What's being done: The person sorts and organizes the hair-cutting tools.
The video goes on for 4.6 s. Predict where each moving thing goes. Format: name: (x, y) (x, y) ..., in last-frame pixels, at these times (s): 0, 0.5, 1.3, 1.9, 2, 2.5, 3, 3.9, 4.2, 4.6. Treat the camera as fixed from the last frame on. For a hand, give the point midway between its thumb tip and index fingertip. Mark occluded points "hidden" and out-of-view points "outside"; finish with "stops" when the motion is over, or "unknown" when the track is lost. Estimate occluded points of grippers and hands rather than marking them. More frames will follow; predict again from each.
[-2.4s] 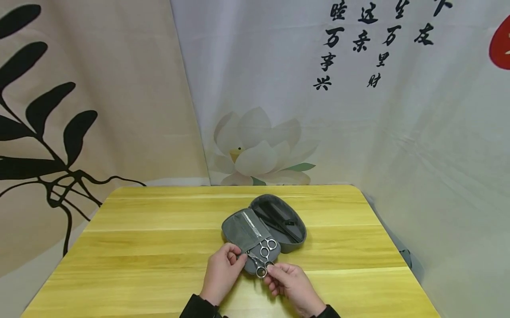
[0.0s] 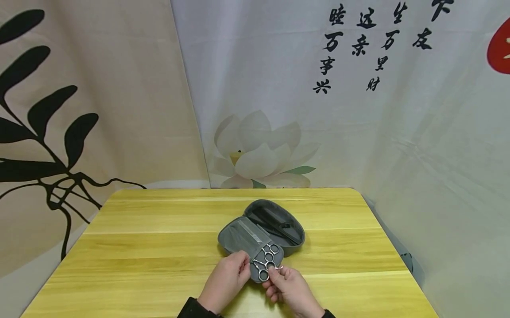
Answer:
silver hair scissors: (258, 263) (257, 263) (257, 261) (254, 259) (254, 259) (251, 258) (250, 258) (249, 257) stops
left hand: (244, 268) (244, 267) (240, 254) (242, 257) (242, 256) (247, 259) (254, 272) stops

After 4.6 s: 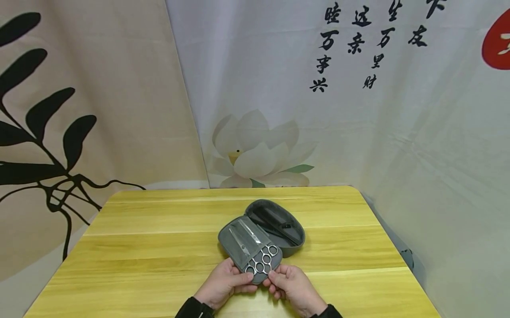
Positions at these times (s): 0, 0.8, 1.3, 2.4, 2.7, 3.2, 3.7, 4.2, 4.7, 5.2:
silver hair scissors: (246, 254) (246, 251) (245, 251) (248, 251) (248, 250) (247, 250) (248, 250) (246, 249) (246, 250) (230, 231)
left hand: (251, 268) (250, 266) (249, 266) (251, 266) (252, 267) (251, 264) (253, 267) (251, 264) (251, 264) (229, 247)
right hand: (263, 276) (262, 277) (261, 276) (263, 271) (263, 272) (263, 273) (263, 273) (263, 271) (262, 271) (269, 262)

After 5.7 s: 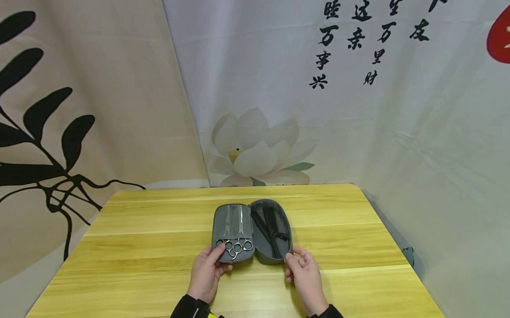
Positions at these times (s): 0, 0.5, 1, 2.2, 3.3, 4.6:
gray zippered tool case: (252, 232) (251, 232) (251, 231) (253, 230) (250, 231) (265, 237)
left hand: (223, 242) (223, 242) (224, 242) (225, 243) (220, 239) (274, 265)
right hand: (286, 251) (285, 250) (282, 252) (281, 253) (277, 255) (284, 257)

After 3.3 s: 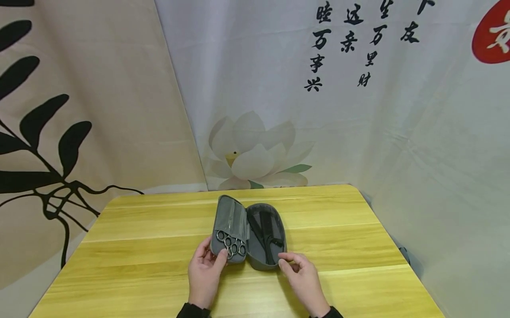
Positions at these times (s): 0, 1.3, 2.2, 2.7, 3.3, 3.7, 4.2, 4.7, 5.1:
gray zippered tool case: (249, 233) (263, 239) (263, 241) (263, 242) (259, 253) (258, 256) stops
left hand: (218, 242) (273, 267) (244, 251) (243, 250) (242, 253) (239, 250) stops
right hand: (275, 257) (282, 259) (280, 254) (280, 254) (276, 259) (271, 268) (271, 273) (282, 228) (277, 222)

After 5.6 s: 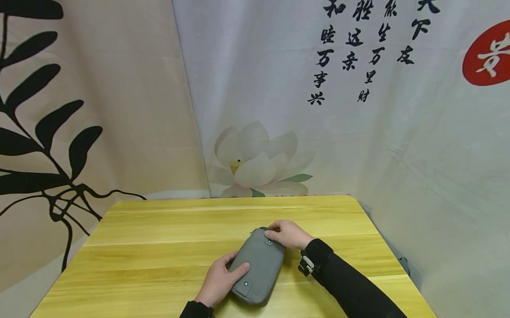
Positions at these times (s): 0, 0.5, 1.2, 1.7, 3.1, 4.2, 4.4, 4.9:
left hand: (240, 257) (241, 256) (242, 257) (242, 256) (248, 256) (258, 269) stops
right hand: (264, 231) (253, 226) (241, 232) (249, 224) (258, 228) (262, 228) stops

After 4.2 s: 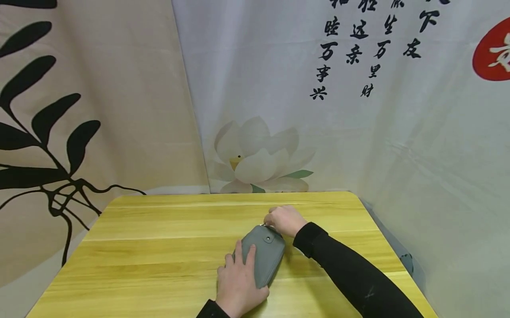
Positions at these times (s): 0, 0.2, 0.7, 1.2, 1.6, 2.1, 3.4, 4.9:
right hand: (262, 225) (264, 225) (265, 227) (266, 228) (267, 229) (267, 229) (269, 231) (273, 233)

